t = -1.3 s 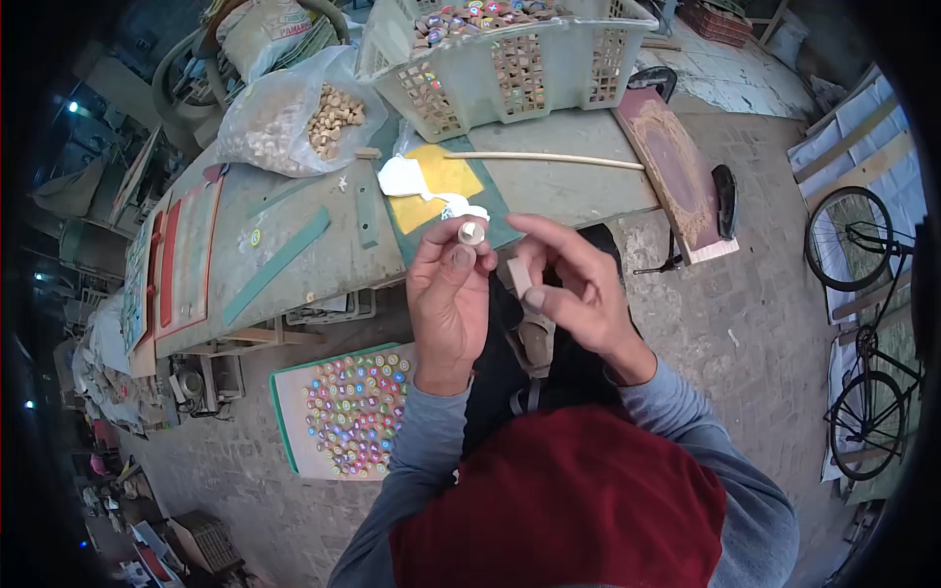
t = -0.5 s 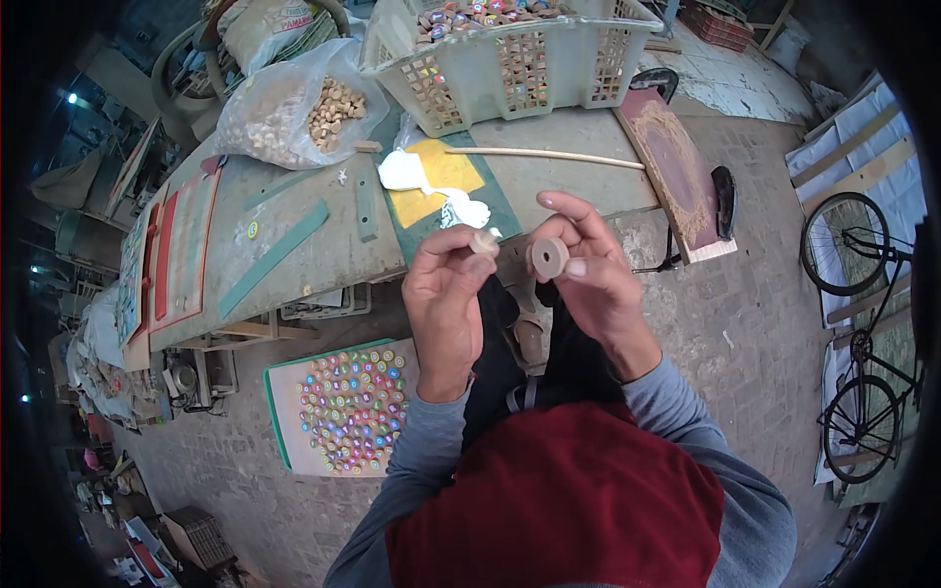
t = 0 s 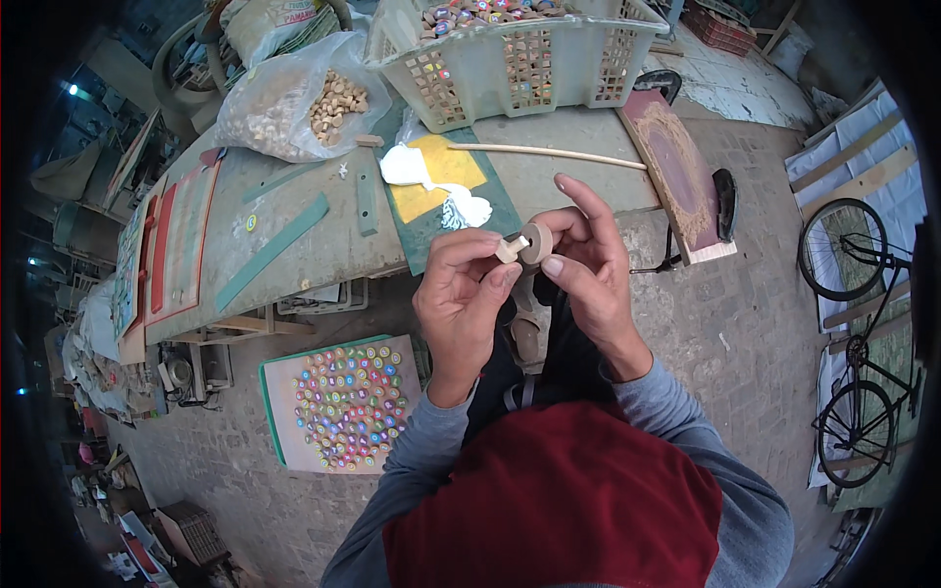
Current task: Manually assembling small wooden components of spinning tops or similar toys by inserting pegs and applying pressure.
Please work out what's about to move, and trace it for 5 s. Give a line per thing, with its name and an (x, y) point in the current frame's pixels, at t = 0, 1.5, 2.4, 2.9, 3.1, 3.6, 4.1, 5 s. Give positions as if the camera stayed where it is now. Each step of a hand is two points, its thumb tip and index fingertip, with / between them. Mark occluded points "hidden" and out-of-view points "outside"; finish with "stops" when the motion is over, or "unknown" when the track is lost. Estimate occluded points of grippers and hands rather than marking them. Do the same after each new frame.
small wooden peg with round head: (509, 250) (517, 260) (519, 255) (479, 265) (484, 269) (516, 282) (545, 289) (553, 289)
wooden disc with green letter sticker: (535, 243) (539, 250) (533, 248) (496, 262) (503, 267) (529, 272) (533, 274) (539, 288)
left hand: (507, 267)/(489, 242) (513, 274)/(507, 251) (513, 269)/(512, 249) (476, 278)/(470, 254) (479, 281)/(469, 252) (505, 290)/(507, 270) (534, 302)/(520, 258) (534, 298)/(537, 271)
right hand: (545, 265)/(558, 181) (548, 276)/(551, 208) (549, 264)/(557, 201) (628, 250)/(606, 227) (634, 253)/(608, 227) (540, 297)/(535, 261) (550, 295)/(524, 265) (570, 278)/(526, 271)

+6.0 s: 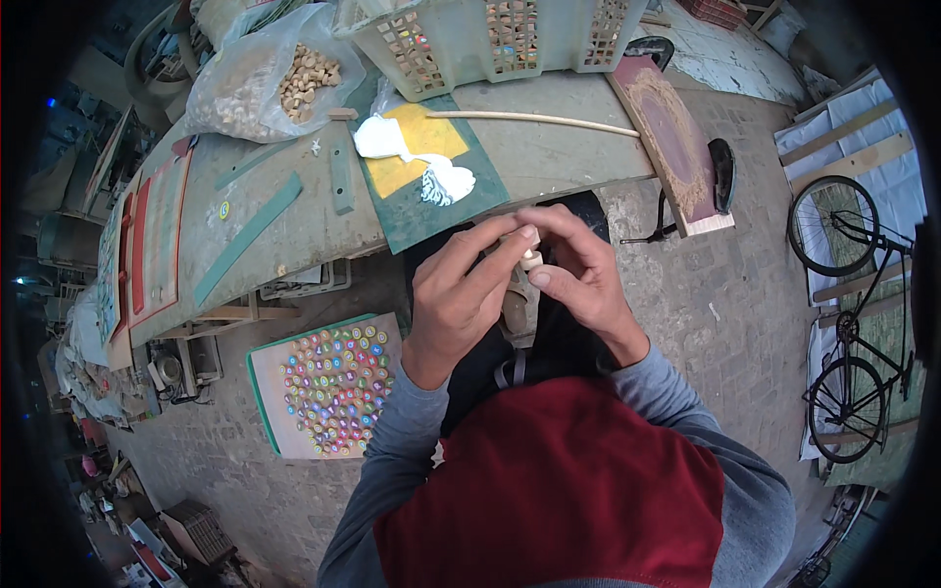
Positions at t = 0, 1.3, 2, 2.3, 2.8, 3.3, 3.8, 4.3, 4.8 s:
small wooden peg with round head: (531, 260) (525, 280) (501, 257) (484, 244) (493, 251) (508, 258) (510, 261) (514, 269) (519, 268)
wooden disc with green letter sticker: (529, 240) (525, 259) (502, 233) (483, 223) (496, 230) (506, 240) (513, 244) (517, 253) (520, 250)
left hand: (509, 259)/(526, 231) (536, 297)/(513, 244) (505, 270)/(476, 215) (463, 245)/(464, 206) (470, 251)/(490, 209) (487, 253)/(482, 212) (495, 256)/(485, 215) (501, 267)/(487, 219) (507, 265)/(490, 220)
right hand: (530, 280)/(522, 215) (525, 286)/(523, 240) (505, 267)/(502, 217) (513, 256)/(517, 207) (522, 257)/(534, 208) (508, 265)/(497, 220) (511, 270)/(505, 230) (508, 277)/(508, 244) (515, 275)/(504, 231)

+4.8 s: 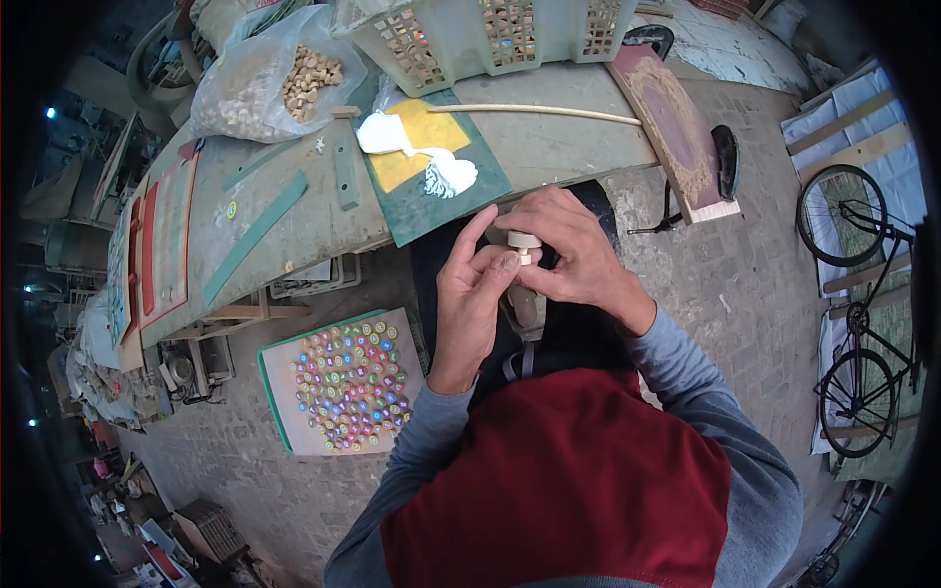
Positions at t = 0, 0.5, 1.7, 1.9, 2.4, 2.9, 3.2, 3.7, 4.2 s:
small wooden peg with round head: (523, 257) (530, 278) (535, 287) (525, 274) (487, 248) (442, 249) (415, 247) (341, 278) hidden
wooden disc with green letter sticker: (523, 240) (530, 259) (538, 270) (529, 256) (485, 230) (445, 232) (417, 227) (326, 272) (293, 296)
left hand: (511, 255)/(494, 210) (563, 333)/(519, 211) (576, 318)/(535, 220) (553, 297)/(475, 200) (477, 251)/(476, 206) (415, 247)/(457, 214) (388, 248)/(428, 213) (330, 293)/(316, 255) (303, 308)/(280, 293)
right hand: (519, 264)/(507, 221) (512, 302)/(508, 254) (514, 308)/(511, 261) (508, 294)/(500, 230) (510, 269)/(504, 181) (570, 208)/(567, 229) (571, 212)/(570, 234) (589, 205)/(592, 223) (583, 207)/(580, 211)

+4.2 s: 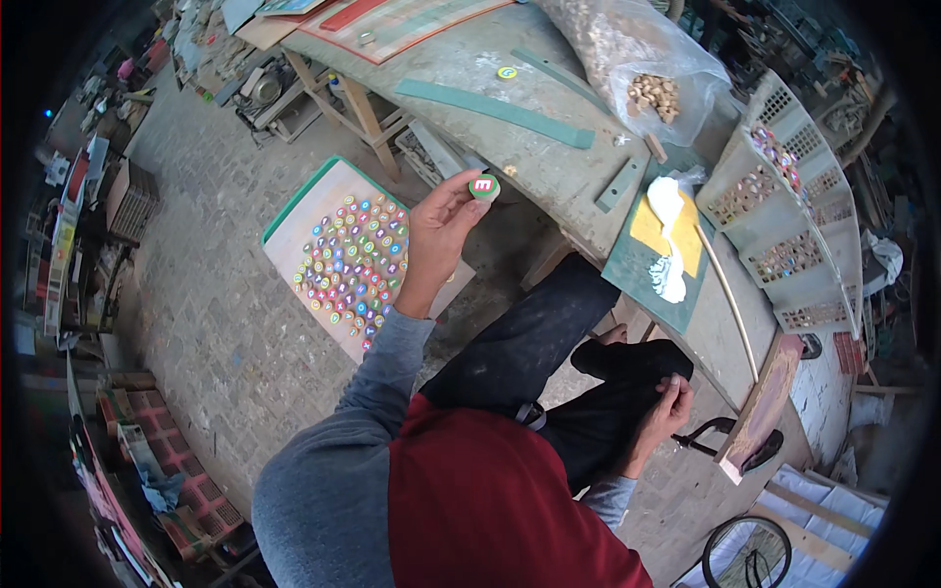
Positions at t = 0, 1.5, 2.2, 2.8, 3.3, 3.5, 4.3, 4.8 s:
wooden disc with green letter sticker: (484, 187) hidden (375, 191) hidden hidden hidden hidden hidden
left hand: (479, 204)/(478, 171) (364, 195)/(365, 189) (370, 198)/(373, 190) (335, 213)/(338, 227) (393, 230)/(402, 231) (484, 148)/(487, 145) (661, 114)/(658, 108) (634, 145)/(638, 135)
right hand: (675, 378)/(669, 377) (699, 399)/(701, 400) (697, 388)/(697, 391) (694, 371)/(689, 373) (667, 353)/(671, 349) (664, 354)/(665, 351) (666, 366)/(666, 373) (742, 427)/(731, 414)

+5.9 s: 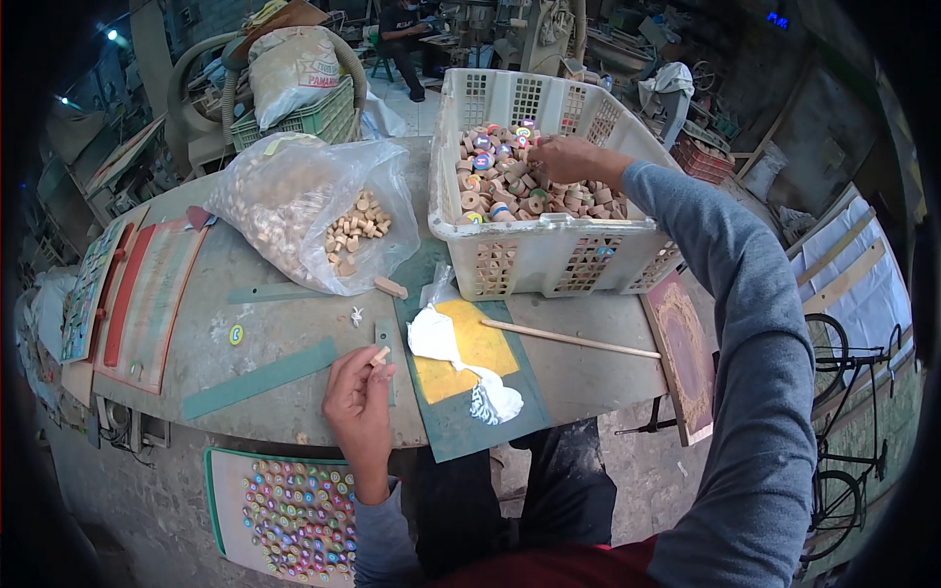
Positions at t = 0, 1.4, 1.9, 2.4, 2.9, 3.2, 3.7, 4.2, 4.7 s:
small wooden peg with round head: (379, 356) (363, 342) (362, 343) (358, 342) (357, 340) (356, 343) (354, 339) (360, 345) (394, 346)
wooden disc with blue letter sticker: hidden (689, 359) (685, 364) (678, 329) (675, 318) (681, 364) (680, 368) (688, 381) (696, 382)
left hand: (378, 370)/(375, 348) (360, 356)/(356, 333) (359, 357)/(354, 333) (355, 354)/(353, 332) (355, 354)/(346, 330) (354, 354)/(347, 334) (352, 345)/(347, 327) (355, 355)/(348, 335) (390, 361)/(382, 339)
right hand: (551, 171)/(538, 165) (692, 368)/(688, 348) (691, 375)/(688, 355) (681, 336)/(680, 320) (675, 328)/(673, 312) (681, 372)/(681, 358) (683, 373)/(682, 360) (691, 386)/(685, 374) (700, 379)/(696, 366)

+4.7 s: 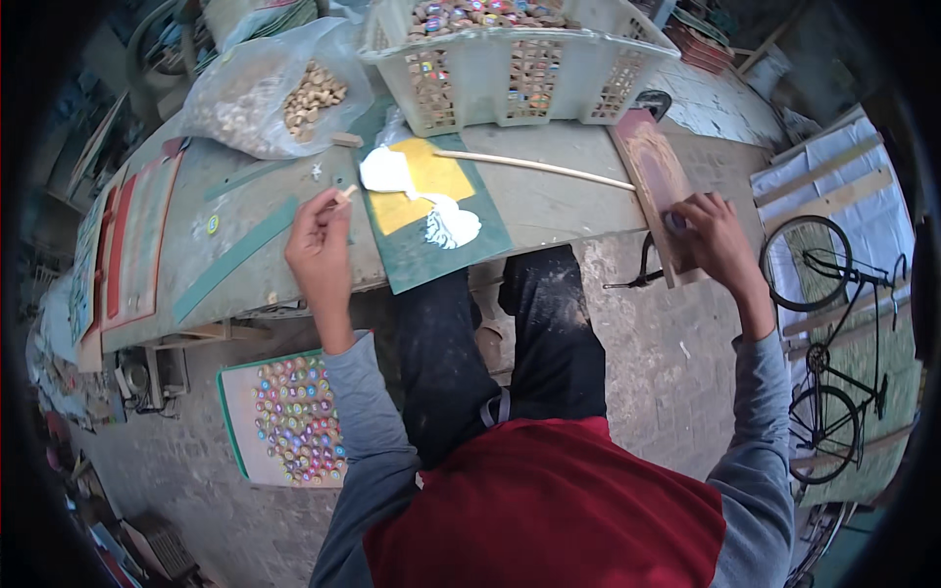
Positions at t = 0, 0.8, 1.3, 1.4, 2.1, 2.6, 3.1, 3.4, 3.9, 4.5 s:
small wooden peg with round head: (344, 196) (400, 228) (430, 244) (434, 246) (421, 225) (453, 254) (493, 262) (496, 263) (496, 272) (501, 283)
wooden disc with blue letter sticker: (675, 222) (653, 139) (699, 190) (698, 193) (669, 211) (533, 250) (524, 256) (525, 256) (521, 263) (521, 279)
left hand: (341, 210)/(332, 191) (398, 242)/(392, 224) (431, 255)/(427, 238) (436, 257)/(432, 240) (422, 241)/(416, 223) (446, 273)/(435, 238) (490, 281)/(478, 250) (491, 281)/(482, 254) (490, 287)/(482, 254) (493, 303)/(492, 266)
right hand: (679, 219)/(673, 205) (659, 146)/(655, 129) (704, 205)/(709, 183) (700, 209)/(705, 186) (668, 231)/(675, 203) (559, 266)/(530, 221) (550, 271)/(521, 228) (551, 269)/(522, 227) (546, 279)/(518, 233) (532, 303)/(520, 251)

